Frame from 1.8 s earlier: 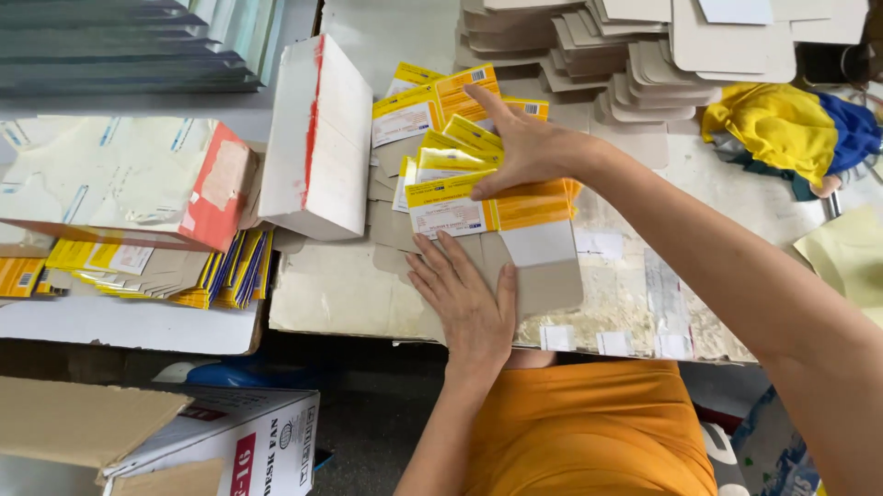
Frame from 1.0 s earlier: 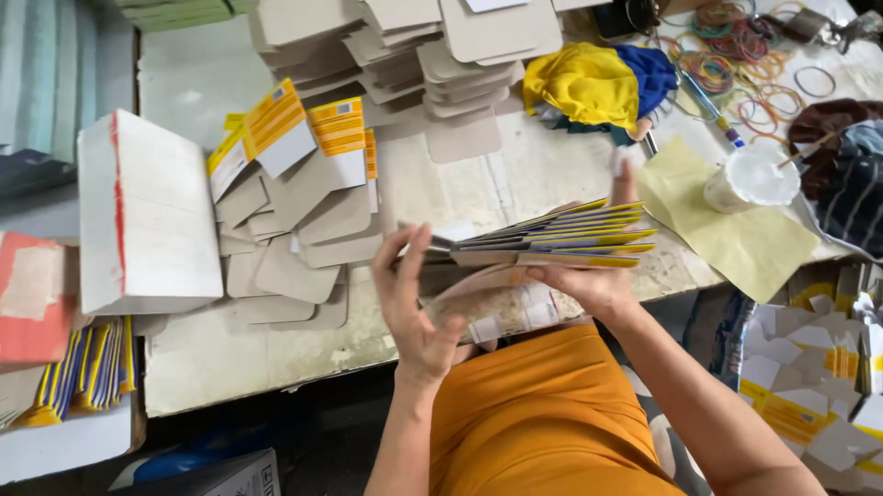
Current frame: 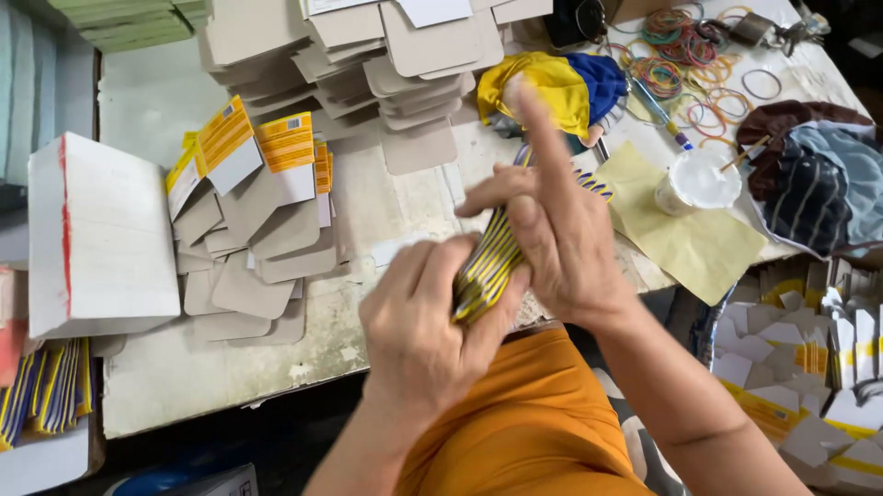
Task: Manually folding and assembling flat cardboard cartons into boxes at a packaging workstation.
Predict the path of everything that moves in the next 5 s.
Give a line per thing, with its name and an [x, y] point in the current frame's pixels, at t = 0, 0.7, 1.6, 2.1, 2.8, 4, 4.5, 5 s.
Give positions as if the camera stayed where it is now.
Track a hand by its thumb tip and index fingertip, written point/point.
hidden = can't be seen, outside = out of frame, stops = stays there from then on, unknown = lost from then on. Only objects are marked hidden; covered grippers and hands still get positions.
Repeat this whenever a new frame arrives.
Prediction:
stack of folded yellow cartons: [499, 251] [454, 292] [461, 231] [452, 236] [457, 294] [492, 238] outside outside
left hand: [514, 273]/[467, 244] [482, 314]/[438, 280] [523, 296]/[489, 234] [528, 309]/[500, 265] [504, 343]/[498, 324] [404, 373]/[357, 303] [11, 426]/outside outside
right hand: [522, 215]/[531, 103] [503, 302]/[489, 165] [459, 277]/[494, 191] [456, 272]/[515, 172] [451, 292]/[517, 184] [563, 172]/[539, 154] unknown

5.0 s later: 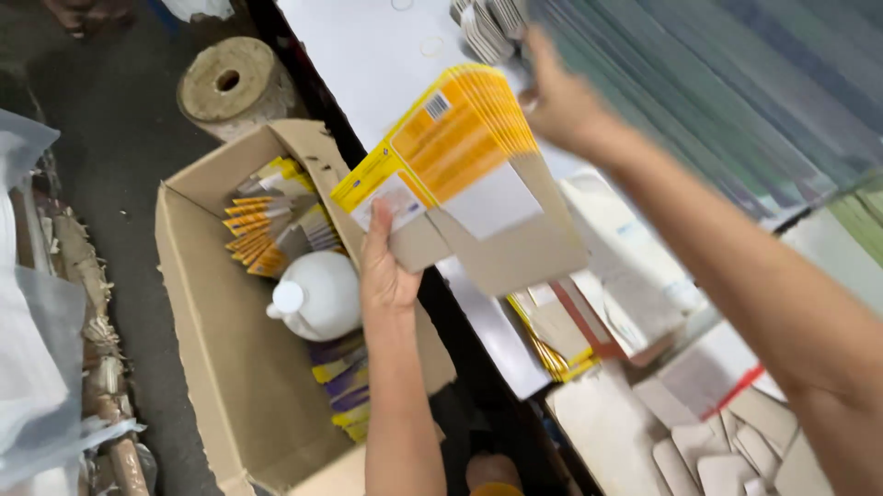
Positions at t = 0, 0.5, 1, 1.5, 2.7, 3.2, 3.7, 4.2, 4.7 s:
stack of folded yellow cartons: [462, 179] [460, 177] [431, 200] [434, 188] [503, 168] stops
stack of folded yellow cartons: [745, 444] hidden hidden hidden [882, 427] [835, 441] outside outside outside
plain white weight block: [535, 231] [548, 217] [474, 112] [470, 150] [562, 145] stops
left hand: [389, 208]/[396, 187] [403, 194]/[420, 184] [413, 197]/[414, 193] [458, 214]/[405, 188] [847, 433]/outside [860, 431]/[835, 338] outside outside outside
right hand: [503, 98]/[523, 35] [474, 154]/[492, 106] [462, 128]/[492, 21] [442, 182]/[465, 88] [880, 449]/outside outside outside outside outside

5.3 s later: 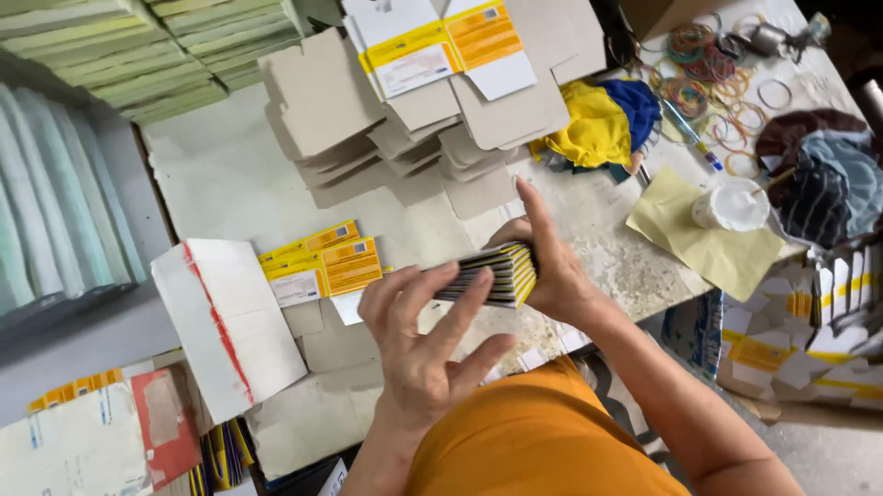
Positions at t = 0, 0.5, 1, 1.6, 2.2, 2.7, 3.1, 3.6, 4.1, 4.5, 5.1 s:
stack of folded yellow cartons: [486, 276] [462, 277] [454, 282] [405, 374] [351, 411] [425, 326] [508, 254] [474, 312] [341, 390] [278, 491] outside
folded yellow carton: [328, 282] [328, 282] [328, 282] [328, 282] [332, 286] [454, 319] hidden hidden hidden hidden hidden
left hand: [513, 333]/[480, 280] [509, 351]/[476, 299] [500, 354]/[466, 304] [386, 412]/[363, 385] [317, 428]/[308, 408] [414, 320]/[407, 293] [497, 290]/[483, 222] [483, 309]/[442, 292] [319, 439]/[314, 433] outside outside
right hand: [486, 276]/[530, 178] [486, 282]/[525, 163] [479, 280]/[513, 164] [400, 340]/[339, 265] [332, 281]/[276, 226] [469, 333]/[439, 227] [512, 283]/[573, 188] [476, 312]/[463, 209] [315, 313]/[287, 257] [305, 383]/[196, 322] outside

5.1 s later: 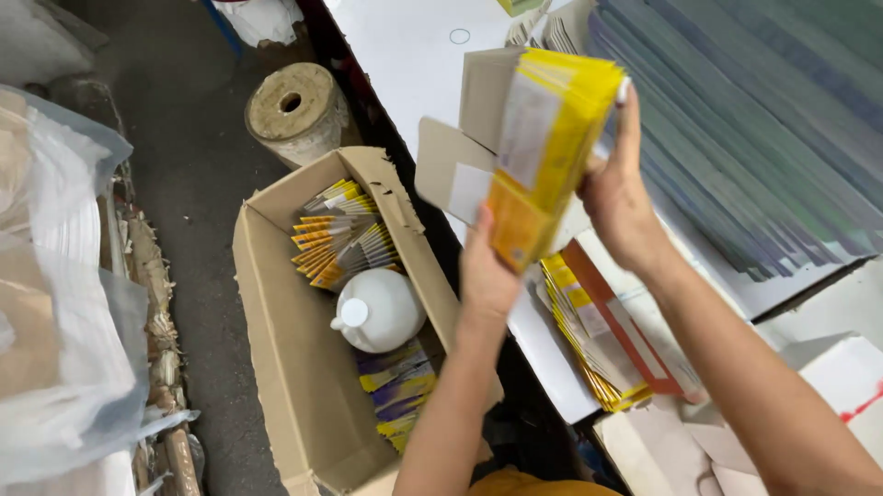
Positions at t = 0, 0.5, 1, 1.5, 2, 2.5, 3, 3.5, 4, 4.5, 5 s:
stack of folded yellow cartons: [524, 152] [508, 195] [497, 202] [472, 199] [478, 195] [478, 189] [472, 178] [465, 166] [460, 152] [474, 140] [474, 140]
plain white weight block: [529, 186] [552, 227] [567, 96] [505, 162] [496, 156] [500, 150] [494, 140] [490, 129] [505, 102] stops
white block with red stripe: [835, 393] [835, 393] [835, 393] [835, 393] [835, 393] [835, 393] [835, 393] [835, 393] [835, 393] [835, 393] [819, 359]
left hand: [484, 210]/[511, 191] [473, 214]/[492, 207] [457, 213]/[471, 212] [470, 192]/[457, 183] [480, 186]/[439, 176] [518, 245]/[483, 186] [524, 228]/[484, 175] [516, 216]/[475, 161] [502, 219]/[465, 160] [733, 335]/[767, 275] [759, 393]/[816, 339]
right hand: [580, 163]/[664, 89] [520, 211]/[543, 153] [566, 99]/[620, 10] [489, 176]/[506, 89] [480, 169]/[494, 89] [478, 161]/[496, 84] [478, 151]/[489, 73] [463, 148]/[491, 68] [641, 224]/[685, 129] [789, 456]/outside [784, 460]/outside

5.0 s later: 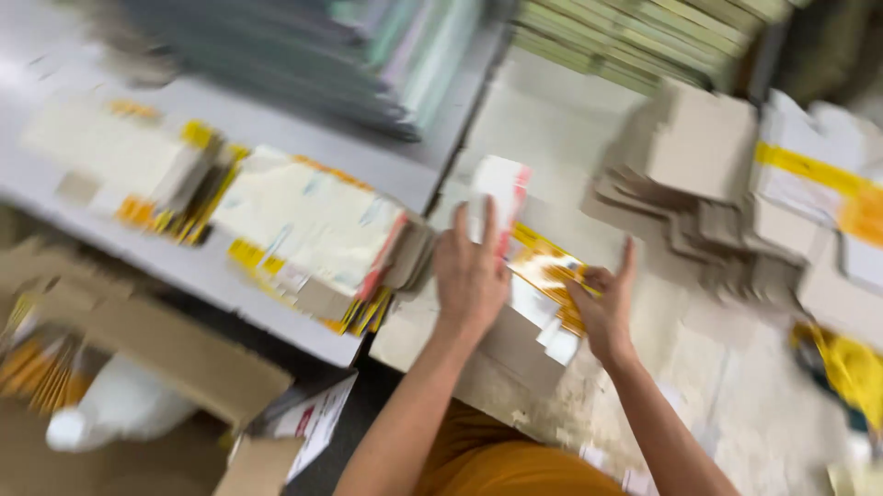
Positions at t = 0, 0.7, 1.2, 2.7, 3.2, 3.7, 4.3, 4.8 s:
white block with red stripe: [494, 214] [552, 260] [526, 230] hidden hidden hidden [509, 250] [509, 250]
small pile of folded yellow cartons: [541, 296] [539, 266] [530, 278] stops
left hand: [496, 261]/[485, 200] [573, 322]/[543, 236] [545, 285]/[521, 222] [703, 455]/[705, 435] unknown
right hand: [567, 285]/[630, 244] [620, 246]/[649, 227] [594, 269]/[644, 241] outside outside outside outside unknown

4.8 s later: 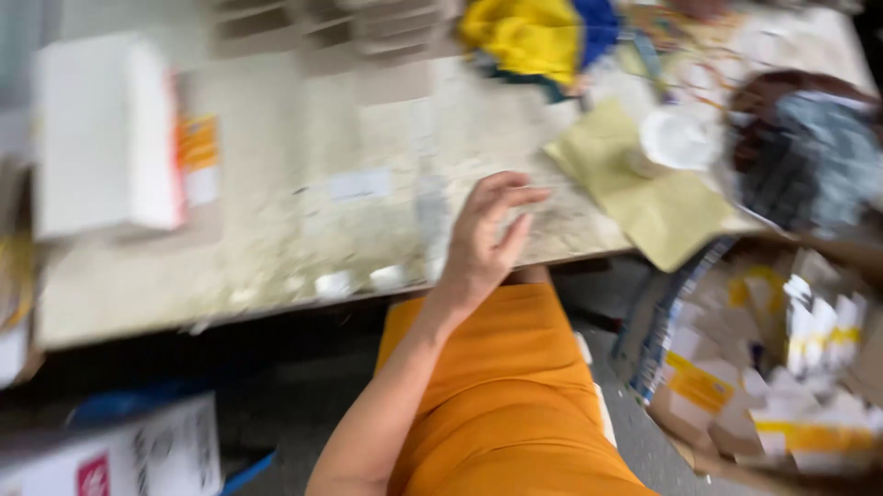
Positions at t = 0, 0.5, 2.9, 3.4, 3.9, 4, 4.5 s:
single open-flap yellow and white carton: hidden hidden hidden hidden outside outside [455, 213]
left hand: [533, 220]/[549, 198] [494, 148]/[491, 8] outside unknown

